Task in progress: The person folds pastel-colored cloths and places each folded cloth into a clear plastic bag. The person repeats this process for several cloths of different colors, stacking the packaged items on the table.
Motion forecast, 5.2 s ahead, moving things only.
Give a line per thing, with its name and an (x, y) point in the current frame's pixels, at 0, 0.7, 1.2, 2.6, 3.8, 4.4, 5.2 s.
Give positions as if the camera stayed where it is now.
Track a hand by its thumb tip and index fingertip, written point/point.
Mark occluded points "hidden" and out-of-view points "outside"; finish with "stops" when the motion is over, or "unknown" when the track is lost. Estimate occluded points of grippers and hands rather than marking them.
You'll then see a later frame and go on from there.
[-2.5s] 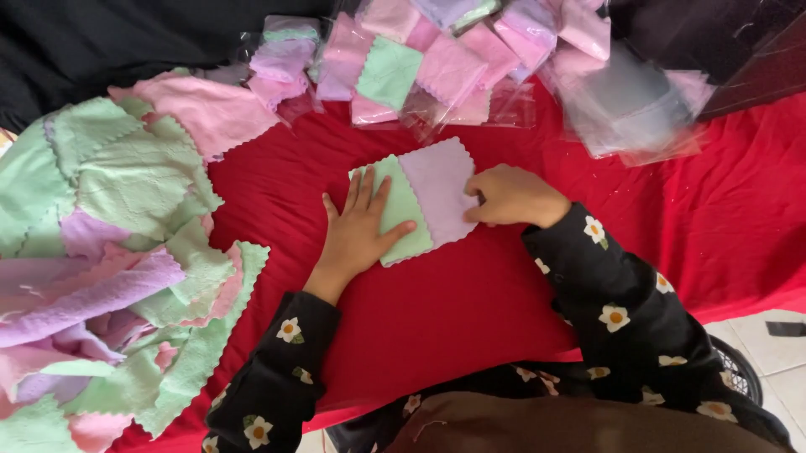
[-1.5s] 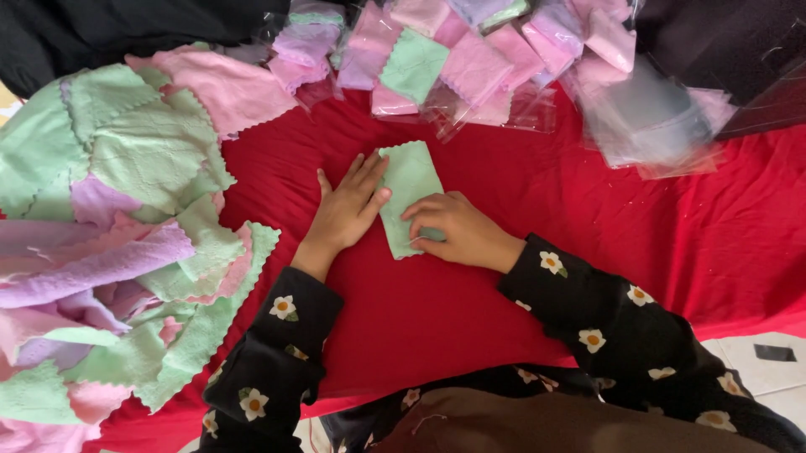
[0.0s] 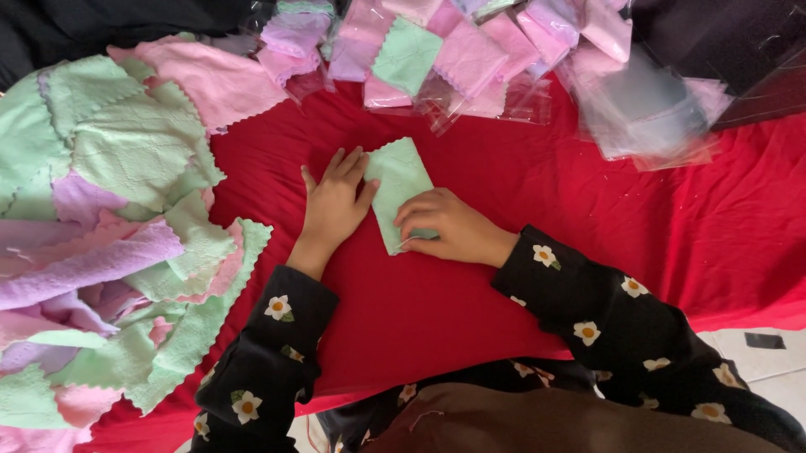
green cloth with lavender reverse: (399, 194) (401, 195) (407, 198) (425, 193) (429, 190) stops
clear plastic bag: hidden hidden hidden hidden hidden (652, 118) (461, 119)
left hand: (375, 180)/(367, 157) (369, 181)/(376, 158) (376, 220)/(391, 210) (411, 199)/(431, 179) (421, 199)/(419, 170) (421, 201)/(417, 168) (422, 194)/(416, 164)
right hand: (401, 246)/(403, 243) (407, 226)/(392, 222) (445, 193)/(409, 186) (423, 180)/(429, 134) (460, 150)/(474, 122) (606, 108)/(639, 95) (439, 171)/(453, 113)

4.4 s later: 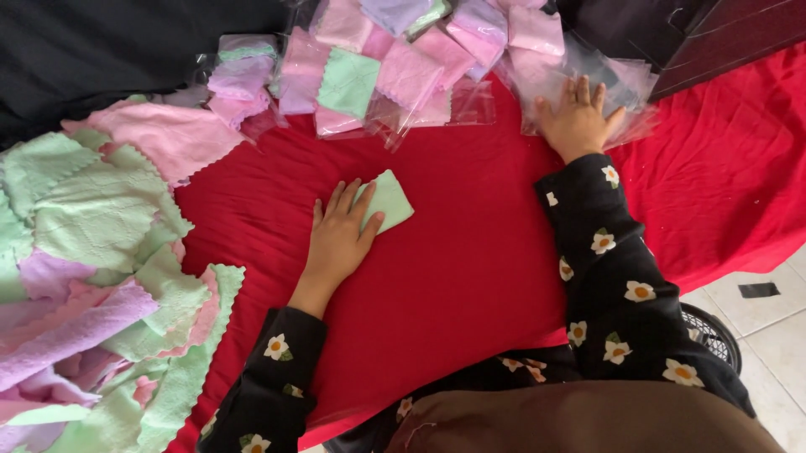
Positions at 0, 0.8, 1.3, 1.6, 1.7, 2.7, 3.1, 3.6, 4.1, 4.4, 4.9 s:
green cloth with lavender reverse: (387, 201) (383, 201) (369, 210) (369, 210) (369, 210) (369, 210) (364, 208) (400, 216) (408, 226) (389, 207) (380, 186)
clear plastic bag: (586, 98) (398, 132) (331, 180) (344, 193) (344, 193) (309, 174) (287, 177) (275, 181) (280, 180) (283, 179) (292, 176)
left hand: (379, 215)/(371, 184) (378, 209)/(368, 181) (355, 197)/(362, 193) (359, 200)/(363, 195) (360, 201)/(363, 195) (330, 192)/(343, 173) (302, 186)/(305, 169) (292, 182)/(295, 163) (299, 185)/(299, 163) (305, 184)/(305, 164) (316, 189)/(317, 160)
right hand: (541, 96)/(570, 78) (389, 183)/(389, 128) (377, 191)/(404, 116) (389, 188)/(410, 125) (389, 187)/(412, 123) (376, 227)/(376, 239) (372, 201)/(369, 170) (398, 221)/(389, 173) (408, 240)/(397, 191) (392, 222)/(383, 197) (390, 179)/(384, 163)

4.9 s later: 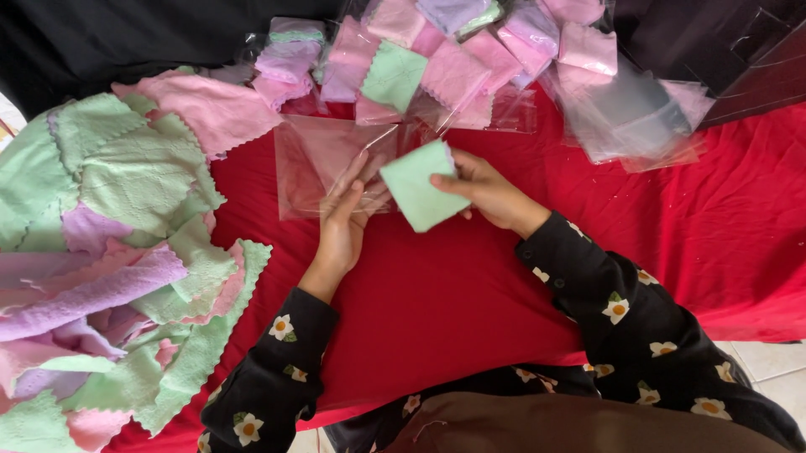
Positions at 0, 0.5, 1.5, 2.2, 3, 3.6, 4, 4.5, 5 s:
green cloth with lavender reverse: (423, 186) (433, 166) (436, 164) (420, 189) (421, 171) (421, 172) (418, 183) (412, 180) (409, 184)
clear plastic bag: (338, 166) (349, 164) (366, 180) (355, 177) (366, 166) (370, 170) (371, 173) (346, 159) (348, 163)
left hand: (359, 181)/(363, 153) (374, 184)/(376, 151) (391, 196)/(385, 157) (406, 211)/(387, 155) (368, 189)/(390, 166) (380, 190)/(393, 162) (409, 213)/(405, 180) (386, 192)/(324, 136) (401, 203)/(364, 150)
right hand: (433, 180)/(427, 163) (443, 159)/(437, 148) (433, 163)/(445, 146) (414, 199)/(406, 179) (424, 180)/(412, 165) (423, 182)/(412, 166) (423, 192)/(409, 171) (446, 162)/(400, 172) (442, 167)/(400, 177)

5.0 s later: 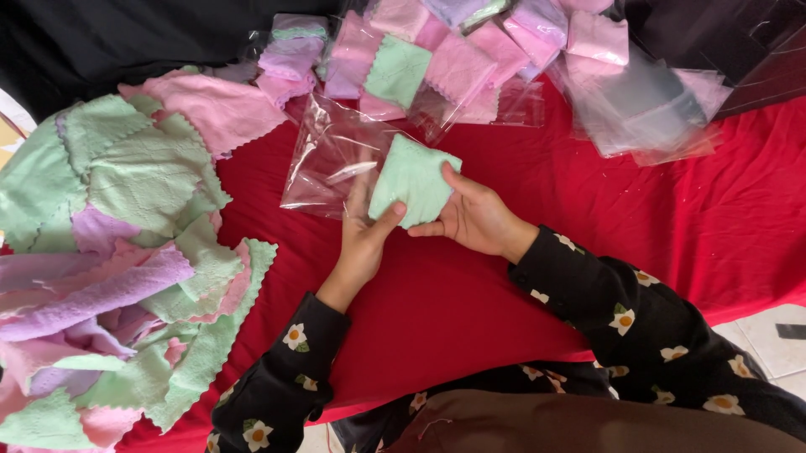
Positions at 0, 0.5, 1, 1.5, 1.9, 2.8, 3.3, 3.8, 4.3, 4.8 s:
green cloth with lavender reverse: (412, 181) (381, 172) (390, 180) (388, 187) (389, 185) (432, 213) outside stops
clear plastic bag: (350, 161) (336, 161) (373, 173) (381, 181) (399, 183) (451, 234) outside stops
left hand: (404, 201)/(366, 147) (377, 189)/(364, 157) (415, 211)/(407, 178) (384, 194)/(378, 168) (394, 199)/(394, 177) (410, 191)/(446, 199) (399, 192)/(453, 203) (330, 175)/(303, 142) (112, 186)/(88, 172) (107, 182)/(84, 173)
right hand: (445, 163)/(402, 174) (438, 176)/(400, 172) (427, 200)/(408, 187) (420, 201)/(410, 199) (421, 199)/(414, 203) (437, 208)/(430, 193) (468, 161)/(473, 124) (438, 271)/(429, 199) (435, 267)/(418, 196) (435, 267)/(417, 196)

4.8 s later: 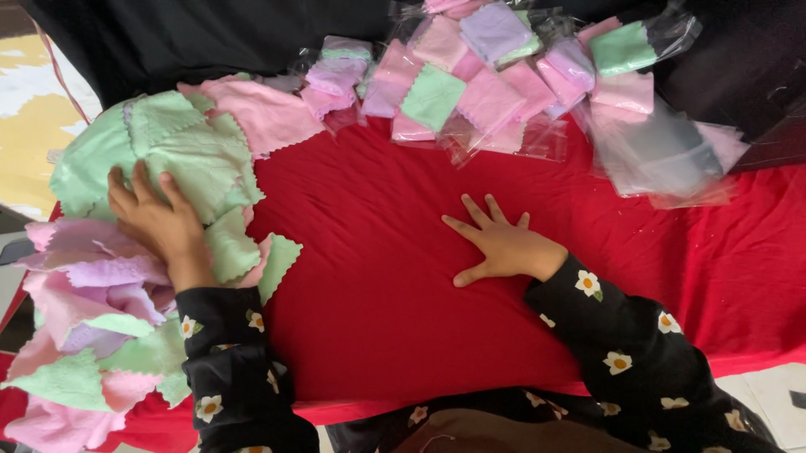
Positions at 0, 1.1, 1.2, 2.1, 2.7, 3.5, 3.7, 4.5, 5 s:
green cloth with lavender reverse: (92, 154) (90, 157) (85, 158) (331, 200) (407, 198) (434, 215) (433, 220) (435, 227) (449, 225)
left hand: (161, 172)/(140, 161) (132, 178)/(104, 166) (133, 180)/(110, 160) (402, 207)/(404, 183) (331, 181)/(319, 172) (368, 214)/(357, 189) (369, 235)/(364, 196) (389, 233)/(377, 176) (407, 210)/(404, 179)

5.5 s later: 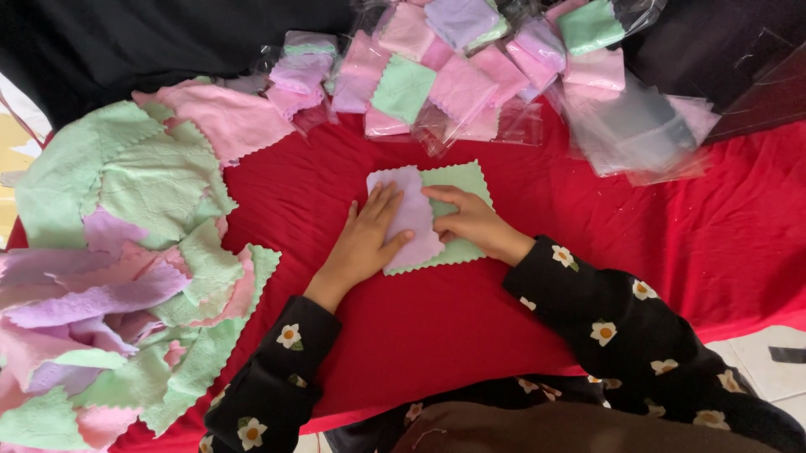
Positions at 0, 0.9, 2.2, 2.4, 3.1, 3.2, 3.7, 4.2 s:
left hand: (412, 233)/(403, 196) (417, 256)/(400, 197) (422, 234)/(424, 201) (414, 218)/(411, 191) (405, 208)/(399, 185) (404, 206)/(397, 181) (403, 207)/(393, 182) (437, 254)/(410, 197)
right hand: (435, 226)/(420, 192) (426, 224)/(432, 188) (425, 228)/(424, 214) (426, 245)/(434, 231) (434, 249)/(444, 246) (430, 243)/(438, 238) (415, 261)/(418, 253) (415, 221)/(403, 179)

